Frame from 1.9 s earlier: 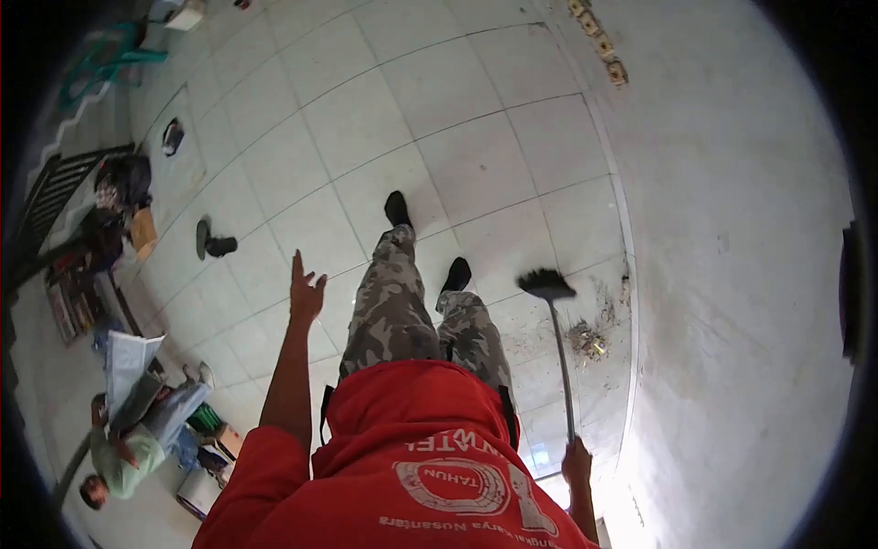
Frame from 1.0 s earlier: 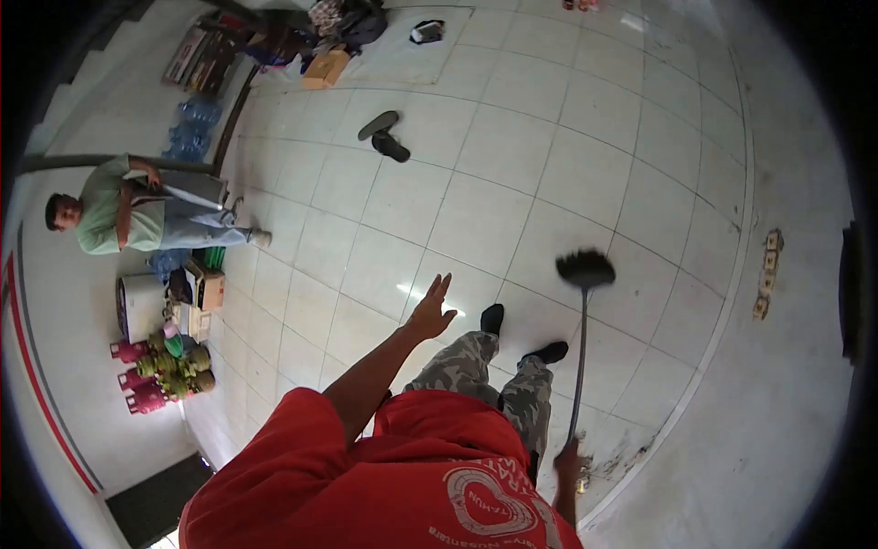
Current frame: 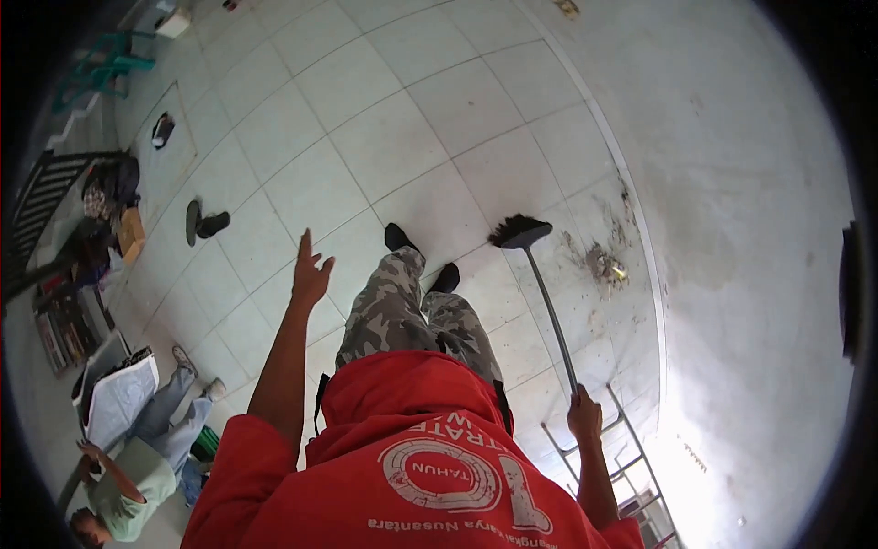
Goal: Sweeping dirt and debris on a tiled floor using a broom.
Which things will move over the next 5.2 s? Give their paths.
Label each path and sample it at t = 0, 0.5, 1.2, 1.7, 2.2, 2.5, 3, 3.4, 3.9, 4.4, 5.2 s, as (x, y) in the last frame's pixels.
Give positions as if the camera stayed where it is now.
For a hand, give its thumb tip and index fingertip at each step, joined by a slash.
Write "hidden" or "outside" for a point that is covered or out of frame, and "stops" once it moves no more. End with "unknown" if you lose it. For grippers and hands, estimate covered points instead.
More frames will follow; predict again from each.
broom with grey handle and black bristles: (551, 313) (497, 272) (506, 250) (577, 243) (601, 205) (556, 134) (647, 173) (599, 100) (660, 207) (573, 66) (604, 68)
left hand: (332, 261)/(308, 230) (335, 244)/(317, 207) (408, 235)/(416, 190) (594, 316)/(591, 292) (598, 271)/(592, 257) (559, 176)/(549, 155) (654, 231)/(648, 218) (585, 132)/(597, 131) (645, 244)/(645, 242) (586, 113)/(580, 110) (618, 105)/(608, 93)
right hand: (576, 397)/(581, 385) (524, 361)/(530, 347) (519, 367)/(526, 347) (612, 330)/(609, 319) (631, 310)/(634, 288) (582, 198)/(579, 194) (689, 255)/(687, 250) (619, 154)/(611, 156) (675, 268)/(674, 264) (626, 158)/(620, 160) (633, 95)/(632, 94)

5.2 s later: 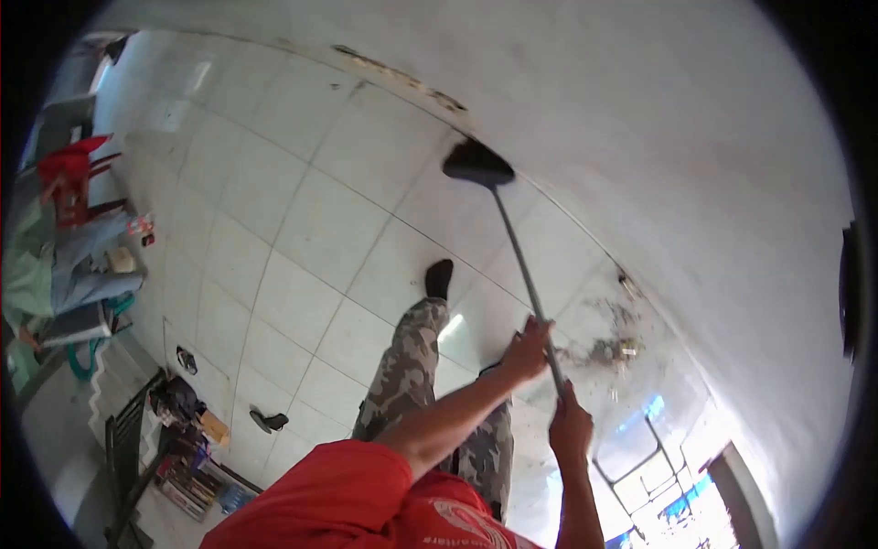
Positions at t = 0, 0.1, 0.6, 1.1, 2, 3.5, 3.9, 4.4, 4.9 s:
broom with grey handle and black bristles: (525, 274) (586, 344) (582, 361) (650, 433) (648, 442) (666, 420) (682, 445) (644, 454) (471, 419)
left hand: (551, 342)/(540, 310) (590, 421)/(591, 391) (564, 387)/(570, 355) (593, 421)/(616, 395) (561, 449)/(577, 426) (548, 290)/(578, 240) (567, 326)/(600, 275) (609, 328)/(640, 293) (620, 301)/(646, 280)
right hand: (552, 386)/(558, 363) (590, 466)/(601, 447) (595, 425)/(598, 408) (630, 486)/(634, 479) (624, 487)/(624, 484) (618, 446)/(614, 442) (647, 463)/(647, 451) (584, 488)/(582, 476) (392, 468)/(377, 459)

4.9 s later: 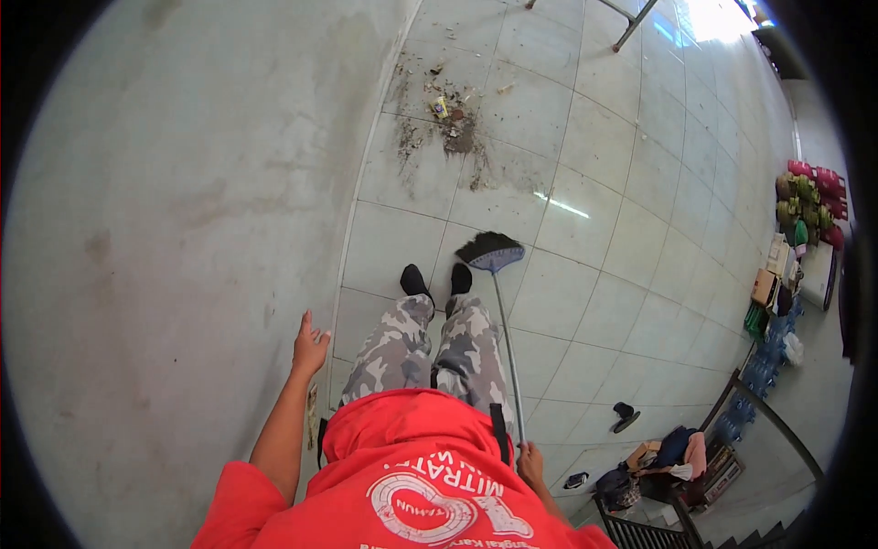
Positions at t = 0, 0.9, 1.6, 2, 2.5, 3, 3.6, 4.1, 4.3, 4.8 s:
broom with grey handle and black bristles: (509, 350) (520, 186) (567, 237) (594, 249) (558, 137) (620, 290) (639, 167) (610, 173) (628, 156) (607, 189)
pile of dirt and debris: (454, 124) (454, 75) (446, 72) stops
small yellow and white piece of litter: (440, 106) (416, 62) (406, 54) stops
left hand: (328, 336)/(306, 311) (356, 314)/(334, 280) (359, 355)/(338, 330) (400, 268)/(379, 238) (374, 317)/(346, 293) (457, 333)/(432, 308) (472, 330)/(444, 308) (473, 395)/(446, 383) (463, 408)/(436, 403) (465, 402)/(439, 407)
right hand: (526, 441)/(522, 446) (530, 274)/(526, 282) (572, 310)/(570, 316) (606, 349)/(604, 356) (579, 215)/(578, 222) (643, 379)/(642, 386) (657, 257)/(653, 267) (632, 236)/(632, 247) (648, 230)/(647, 245) (640, 244)/(644, 253)

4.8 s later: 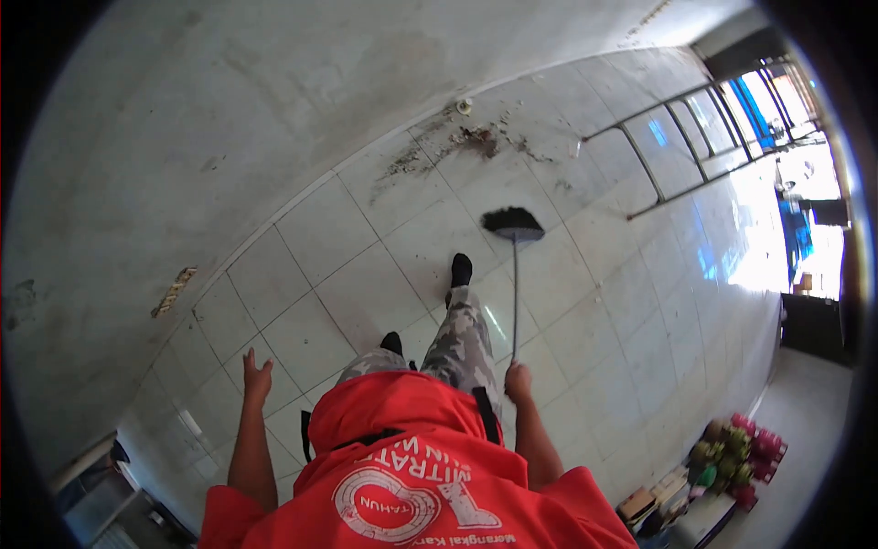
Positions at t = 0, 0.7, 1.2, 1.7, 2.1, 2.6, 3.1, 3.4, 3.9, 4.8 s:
broom with grey handle and black bristles: (516, 295) (386, 246) (448, 166) (449, 168) (464, 184) (588, 135) (441, 199) (306, 279) (412, 174) (461, 135)
pile of dirt and debris: (477, 140) (477, 140) (477, 140) (477, 140) (477, 140) (521, 116) (515, 129) stops
left hand: (270, 358)/(251, 347) (438, 260)/(400, 241) (502, 172)/(479, 169) (503, 194)/(483, 179) (509, 198)/(482, 192) (631, 156)/(614, 147) (499, 205)/(477, 203) (348, 281)/(321, 280) (467, 177)/(444, 176) (307, 282)/(289, 298)
right hand: (513, 359)/(513, 372) (484, 264)/(473, 251) (519, 161)/(518, 161) (556, 175)/(542, 164) (545, 182)/(536, 180) (687, 163)/(677, 157) (566, 201)/(548, 193) (370, 261)/(360, 259) (478, 164)/(472, 159) (532, 145)/(540, 145)

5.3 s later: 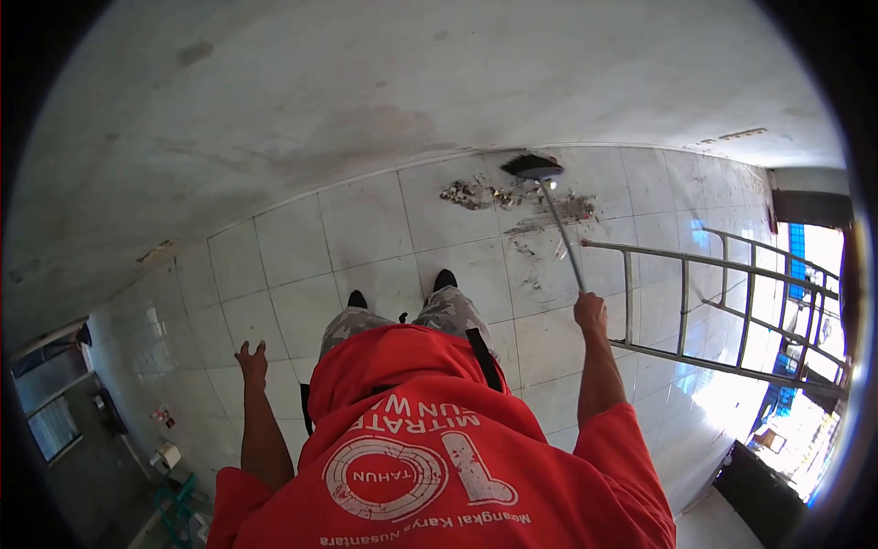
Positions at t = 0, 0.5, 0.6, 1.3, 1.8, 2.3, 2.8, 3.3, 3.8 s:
broom with grey handle and black bristles: (562, 233) (472, 262) (446, 251) (612, 234) (585, 268) (581, 258) (604, 249) (532, 307) (487, 355)
pile of dirt and debris: (519, 200) (544, 201) (544, 201) (602, 187) (591, 195) stops
small yellow and white piece of litter: (550, 184) (639, 209) stops
left hand: (262, 341)/(245, 341) (263, 321)/(248, 318) (264, 310)/(245, 304) (267, 349)/(252, 348) (253, 295)/(233, 284) (269, 334)/(252, 328) (263, 296)/(245, 285) (266, 273)/(256, 257) (267, 271)/(265, 252)
right hand: (583, 292)/(587, 303) (535, 345)/(540, 335) (513, 316)/(512, 299) (643, 321)/(647, 303) (636, 324)/(633, 313) (624, 349)/(627, 331) (627, 317)/(630, 304) (566, 385)/(571, 377) (431, 450)/(444, 445)

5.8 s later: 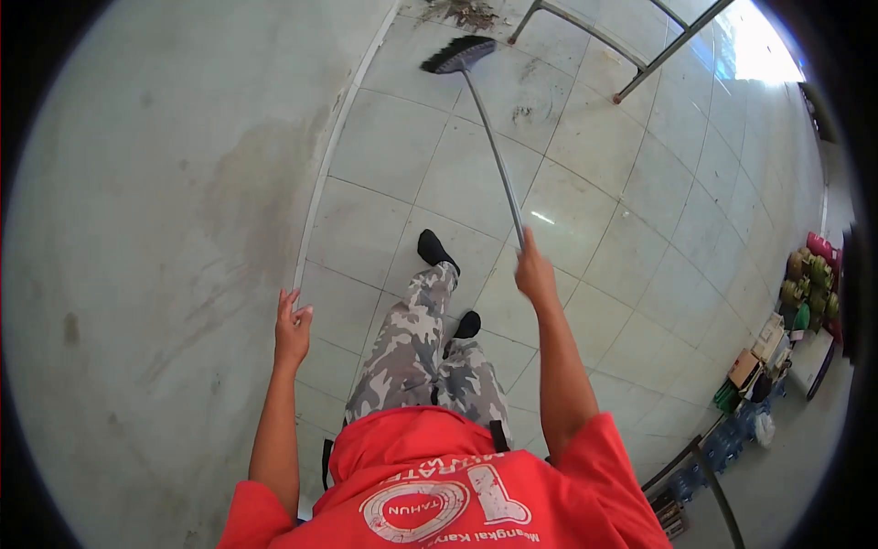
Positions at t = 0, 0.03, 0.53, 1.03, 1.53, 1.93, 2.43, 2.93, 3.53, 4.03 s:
broom with grey handle and black bristles: (494, 148) (496, 157) (452, 183) (456, 287) (425, 278) (403, 268) (408, 273) (400, 262) (354, 259) (348, 263)
left hand: (313, 316)/(299, 296) (312, 319)/(298, 299) (476, 266)/(473, 245) (488, 332)/(481, 310) (457, 328)/(450, 305) (428, 317)/(423, 296) (429, 327)/(427, 309) (420, 313)/(420, 298) (378, 302)/(372, 282) (374, 301)/(367, 283)
right hand: (521, 268)/(530, 242) (525, 287)/(535, 259) (483, 265)/(489, 242) (490, 380)/(493, 354) (458, 373)/(465, 347) (424, 361)/(432, 339) (420, 372)/(432, 351) (413, 361)/(422, 341) (373, 349)/(380, 326) (369, 345)/(377, 327)

